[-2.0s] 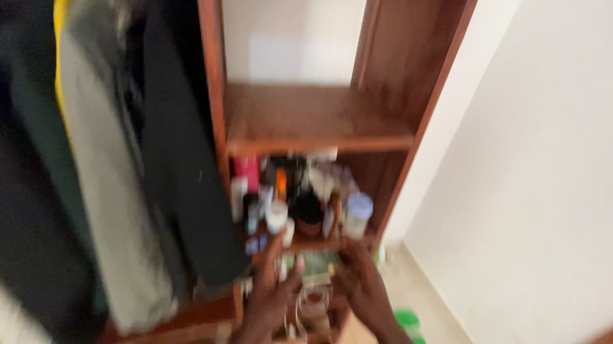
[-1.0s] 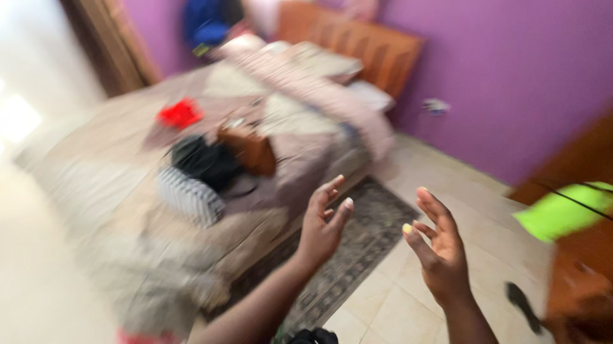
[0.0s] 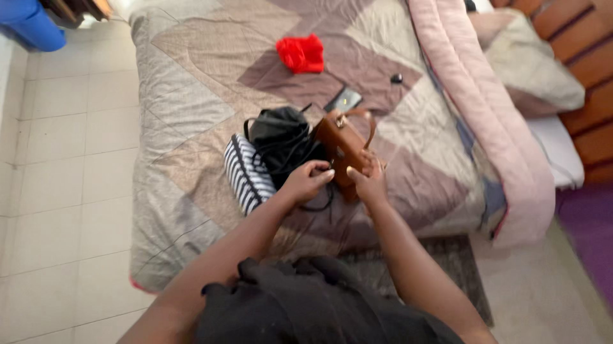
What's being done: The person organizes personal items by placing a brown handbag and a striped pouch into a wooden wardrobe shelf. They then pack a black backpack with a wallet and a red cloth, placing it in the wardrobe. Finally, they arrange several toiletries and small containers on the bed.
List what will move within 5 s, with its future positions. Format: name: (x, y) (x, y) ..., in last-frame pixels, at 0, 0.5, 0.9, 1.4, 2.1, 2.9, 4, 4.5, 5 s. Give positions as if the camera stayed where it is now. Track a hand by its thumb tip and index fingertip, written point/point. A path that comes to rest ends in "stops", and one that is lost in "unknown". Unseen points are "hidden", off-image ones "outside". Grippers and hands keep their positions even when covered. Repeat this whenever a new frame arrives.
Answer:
brown leather handbag: (343, 151) (327, 169) (350, 175) (431, 265) outside hidden hidden hidden hidden
left hand: (331, 173)/(325, 166) (334, 185)/(327, 183) (351, 168)/(334, 152) (428, 219)/(428, 197) outside unknown
right hand: (349, 168)/(363, 150) (350, 148)/(359, 138) (386, 148)/(388, 144) (543, 292)/(554, 290) outside unknown

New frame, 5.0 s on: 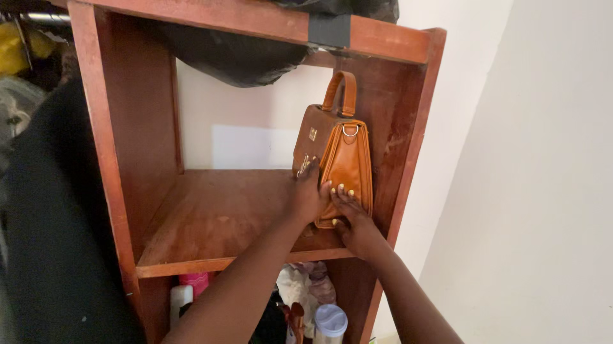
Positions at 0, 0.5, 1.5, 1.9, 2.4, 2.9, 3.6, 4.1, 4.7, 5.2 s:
brown leather handbag: (333, 164) (331, 164) hidden hidden hidden hidden hidden hidden hidden (329, 140)
left hand: (327, 182)/(313, 158) (320, 191)/(307, 157) outside unknown
right hand: (336, 224)/(333, 190) (332, 222)/(328, 190) outside unknown

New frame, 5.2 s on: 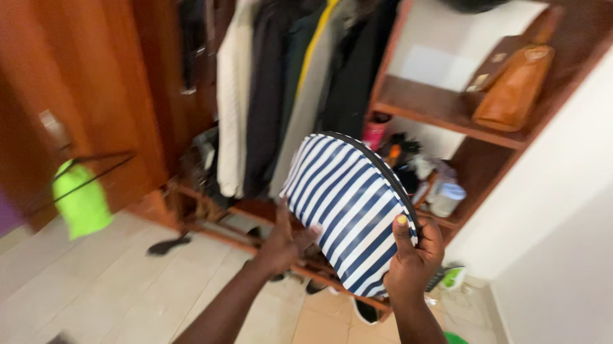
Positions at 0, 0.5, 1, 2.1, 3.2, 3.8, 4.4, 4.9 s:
navy and white striped pouch: (350, 212) (465, 160) (495, 66) (464, 34) (466, 42) (460, 45) stops
left hand: (319, 226)/(282, 196) (452, 252)/(433, 177) (482, 140)/(464, 81) (457, 71)/(455, 26) (455, 50)/(460, 27) (449, 58)/(451, 43) (451, 58)/(455, 42) (453, 59)/(460, 36)
right hand: (402, 219)/(403, 226) (516, 168)/(510, 183) (524, 67)/(523, 79) (465, 60)/(463, 62) (482, 34)/(482, 29) (450, 55)/(464, 50) (452, 55)/(468, 47) (461, 59)/(470, 51)

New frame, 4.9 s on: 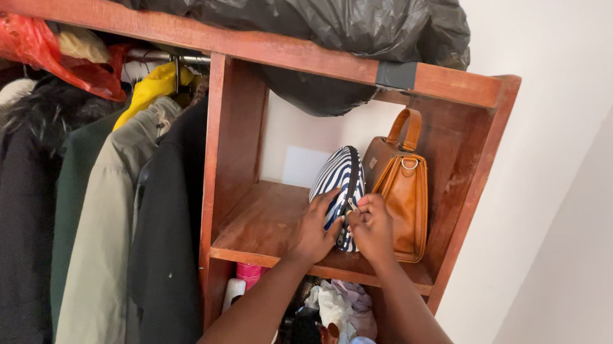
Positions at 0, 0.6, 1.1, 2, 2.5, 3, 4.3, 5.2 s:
left hand: (339, 219)/(337, 188) (345, 223)/(341, 185) (350, 246)/(336, 182) (356, 236)/(339, 190) (352, 251)/(321, 188) (324, 242)/(314, 202) unknown
right hand: (351, 212)/(358, 201) (359, 195)/(357, 193) (354, 204)/(355, 201) (364, 203)/(368, 204) (353, 201)/(357, 187) (330, 235)/(331, 200) unknown

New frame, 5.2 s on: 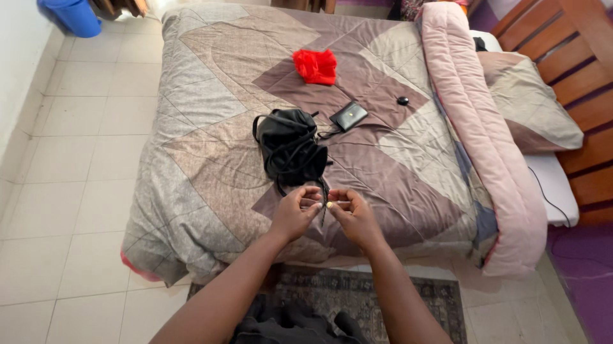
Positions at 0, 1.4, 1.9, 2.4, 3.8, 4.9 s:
black backpack: (292, 147) (285, 153) (283, 146) (288, 162) (285, 149) (288, 147)
left hand: (318, 206)/(316, 191) (305, 159)/(283, 165) (265, 155)/(279, 160) (237, 158)/(264, 168) (298, 162)/(287, 162) (289, 160)/(277, 161)
right hand: (330, 205)/(331, 195) (340, 150)/(334, 164) (335, 137)/(338, 126) (384, 139)/(386, 137) (314, 160)/(312, 152) (367, 108)/(400, 91)

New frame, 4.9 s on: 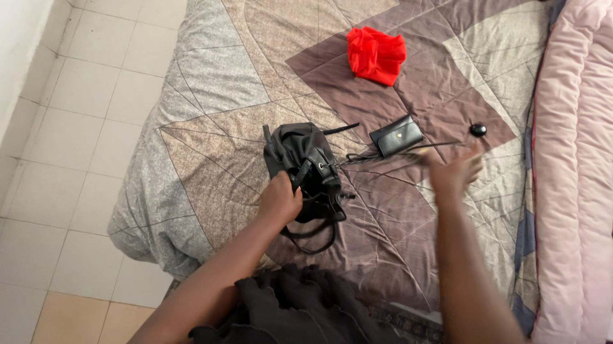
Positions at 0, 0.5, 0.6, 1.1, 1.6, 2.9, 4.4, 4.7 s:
black backpack: (305, 172) (304, 173) (308, 175) (304, 175) (311, 174) (321, 183) (314, 184) (314, 184)
left hand: (300, 189)/(286, 185) (259, 203)/(249, 201) (255, 214)/(245, 206) (240, 155)/(241, 177) (302, 203)/(289, 192) (280, 197)/(295, 194) (327, 195)/(328, 179) (392, 191)/(393, 178)
right hand: (423, 155)/(478, 147) (371, 175)/(372, 160) (376, 173)/(379, 156) (383, 131)/(384, 132) (430, 213)/(439, 203) (299, 209)/(322, 174) (428, 184)/(428, 180) (391, 161)/(385, 162)

